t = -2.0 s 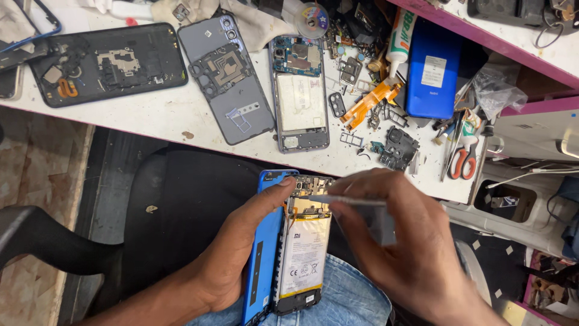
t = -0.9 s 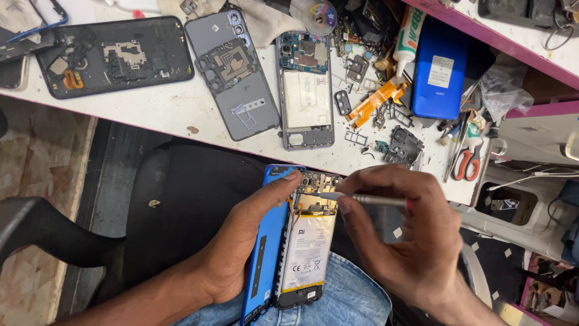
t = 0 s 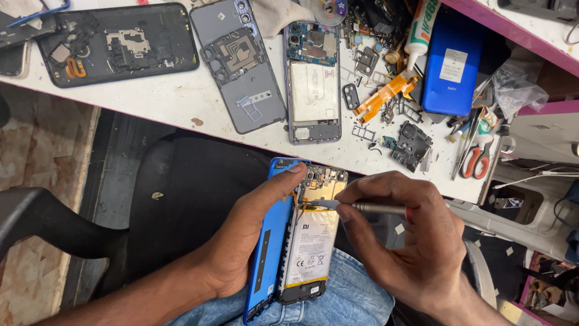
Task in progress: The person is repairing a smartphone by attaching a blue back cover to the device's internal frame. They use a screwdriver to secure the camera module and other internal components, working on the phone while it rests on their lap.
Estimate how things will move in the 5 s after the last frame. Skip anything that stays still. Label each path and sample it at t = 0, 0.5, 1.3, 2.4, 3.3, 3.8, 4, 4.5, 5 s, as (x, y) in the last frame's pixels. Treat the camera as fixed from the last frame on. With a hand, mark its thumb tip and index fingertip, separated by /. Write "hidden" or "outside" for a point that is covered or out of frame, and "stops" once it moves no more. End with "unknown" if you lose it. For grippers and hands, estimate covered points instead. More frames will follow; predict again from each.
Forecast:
silver screwdriver with red cap: (360, 207) (371, 199) (443, 142) (414, 111) (373, 203) (364, 213) (362, 212) (360, 218) (354, 211)
right hand: (344, 208)/(376, 185) (353, 198)/(394, 178) (426, 131)/(460, 116) (402, 108)/(420, 96) (367, 199)/(393, 184) (347, 207)/(377, 195) (346, 208)/(375, 195) (333, 215)/(364, 204) (343, 231)/(347, 195)

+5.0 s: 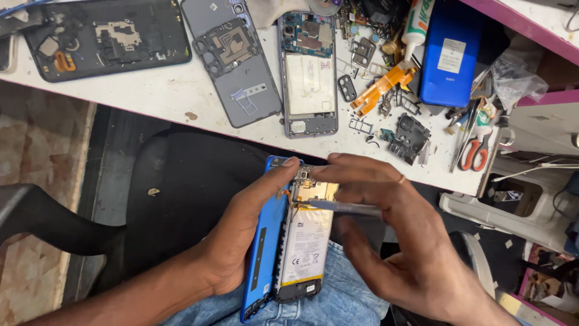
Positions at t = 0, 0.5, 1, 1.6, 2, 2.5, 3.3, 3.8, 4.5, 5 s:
silver screwdriver with red cap: (348, 207) (349, 205) (357, 204) (448, 112) (415, 100) (414, 100) (356, 166) (356, 164) (358, 197) (355, 182)
right hand: (338, 228)/(341, 191) (347, 223)/(347, 181) (343, 204)/(372, 174) (439, 98)/(464, 83) (411, 94)/(429, 84) (412, 94)/(429, 85) (360, 154)/(366, 143) (362, 152)/(365, 139) (349, 195)/(365, 176) (359, 186)/(368, 158)

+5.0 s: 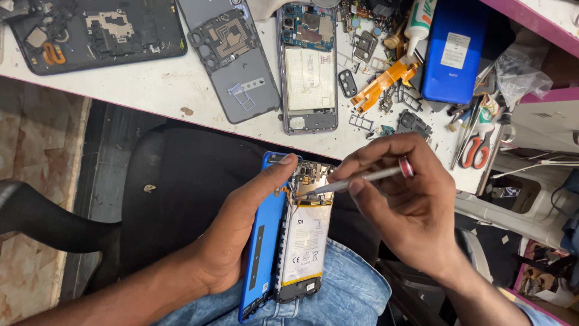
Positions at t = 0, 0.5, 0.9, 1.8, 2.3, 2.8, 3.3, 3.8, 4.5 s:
opened smartphone with white Mi battery: (306, 231) (306, 232) (306, 233) (305, 233) (308, 231) (311, 232) (313, 236) (314, 246) (318, 248)
light blue back cover with black strips: (265, 234) (264, 235) (265, 235) (260, 230) (267, 227) (268, 226) (269, 230) (275, 236) (278, 235)
silver screwdriver with red cap: (355, 181) (359, 188) (361, 200) (383, 182) (399, 126) (380, 179) (369, 157) (358, 167) (364, 171)
left hand: (287, 160)/(322, 189) (286, 161)/(324, 186) (290, 162)/(328, 199) (286, 164)/(328, 195) (283, 163)/(324, 194) (289, 164)/(332, 196) (289, 168)/(331, 194) (302, 180)/(336, 207) (305, 186)/(337, 210)
right hand: (358, 185)/(368, 157) (364, 186)/(372, 163) (331, 199)/(324, 184) (357, 181)/(353, 176) (374, 130)/(372, 126) (424, 120)/(396, 135) (370, 141)/(388, 129) (352, 148)/(367, 138) (360, 156)/(378, 148)

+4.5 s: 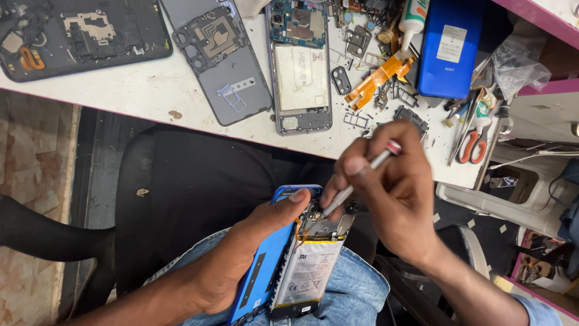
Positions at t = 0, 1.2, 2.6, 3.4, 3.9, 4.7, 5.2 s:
opened smartphone with white Mi battery: (313, 259) (319, 271) (292, 254) (276, 235) (310, 246) (294, 246) (297, 252)
light blue back cover with black strips: (266, 257) (266, 260) (203, 214) stops
silver screwdriver with red cap: (359, 178) (377, 200) (462, 139) (469, 144) (425, 194) (412, 193) (379, 200)
black camera and motherboard cover: (410, 120) (410, 120) (410, 120) (408, 148) (334, 214) (314, 199) (312, 207)
left hand: (299, 196)/(332, 218) (307, 197)/(329, 225) (255, 170)/(332, 204) (259, 147)/(297, 195) (324, 258)/(341, 199) (321, 211)/(328, 205) (321, 219)/(334, 202)
right hand: (355, 163)/(373, 154) (350, 247)/(345, 215) (432, 136)/(433, 132) (426, 156)/(437, 152) (372, 206)/(368, 199) (339, 209)/(361, 175) (330, 217)/(329, 189)

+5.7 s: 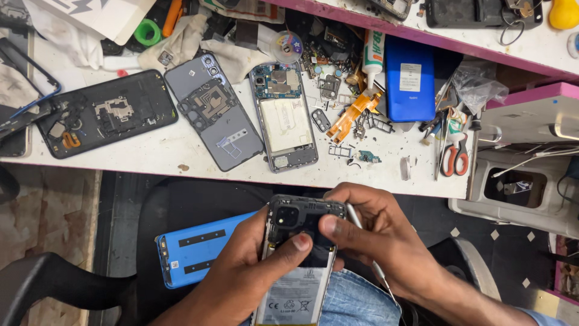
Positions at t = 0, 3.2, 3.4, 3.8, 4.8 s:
opened smartphone with white Mi battery: (297, 270) (186, 213) (204, 241) (236, 242) (246, 243)
silver screwdriver with red cap: (369, 249) (312, 281) (339, 237) (390, 148) (377, 120)
black camera and motherboard cover: (304, 228) (174, 191) (194, 196) (236, 200) (251, 206)
left hand: (305, 236)/(318, 223) (188, 186)/(197, 186) (191, 191)/(215, 190) (240, 185)/(255, 199) (261, 195)/(269, 206)
right hand: (325, 224)/(319, 217) (311, 310)/(298, 297) (339, 237)/(334, 237) (377, 141)/(412, 131) (368, 113)/(387, 113)

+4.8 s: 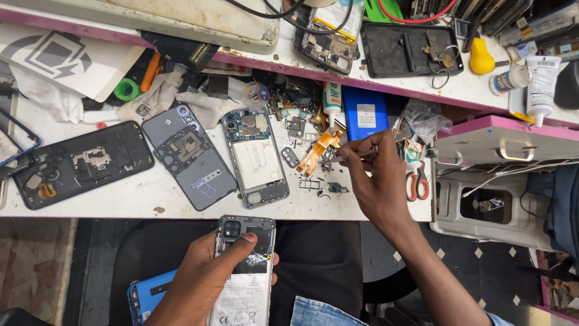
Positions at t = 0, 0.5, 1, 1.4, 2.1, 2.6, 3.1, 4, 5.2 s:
silver screwdriver with red cap: (355, 156) (352, 158) (338, 166) (331, 167) (339, 205) (319, 222) (313, 224) (306, 237) (288, 247)
black camera and motherboard cover: (246, 243) (246, 241) (246, 241) (246, 241) (236, 233) (235, 232) (236, 233) (237, 234) (237, 239)
left hand: (255, 232)/(263, 242) (255, 231)/(262, 242) (254, 232)/(262, 243) (254, 231)/(262, 242) (241, 225)/(263, 238) (240, 224)/(259, 240) (242, 224)/(261, 240) (244, 230)/(261, 242) (244, 231)/(257, 244)
right hand: (346, 150)/(362, 149) (351, 149)/(362, 149) (329, 161)/(343, 160) (328, 161)/(340, 158) (341, 196)/(358, 191) (322, 217)/(337, 208) (317, 221)/(330, 210) (289, 243)/(311, 222) (283, 257)/(298, 239)

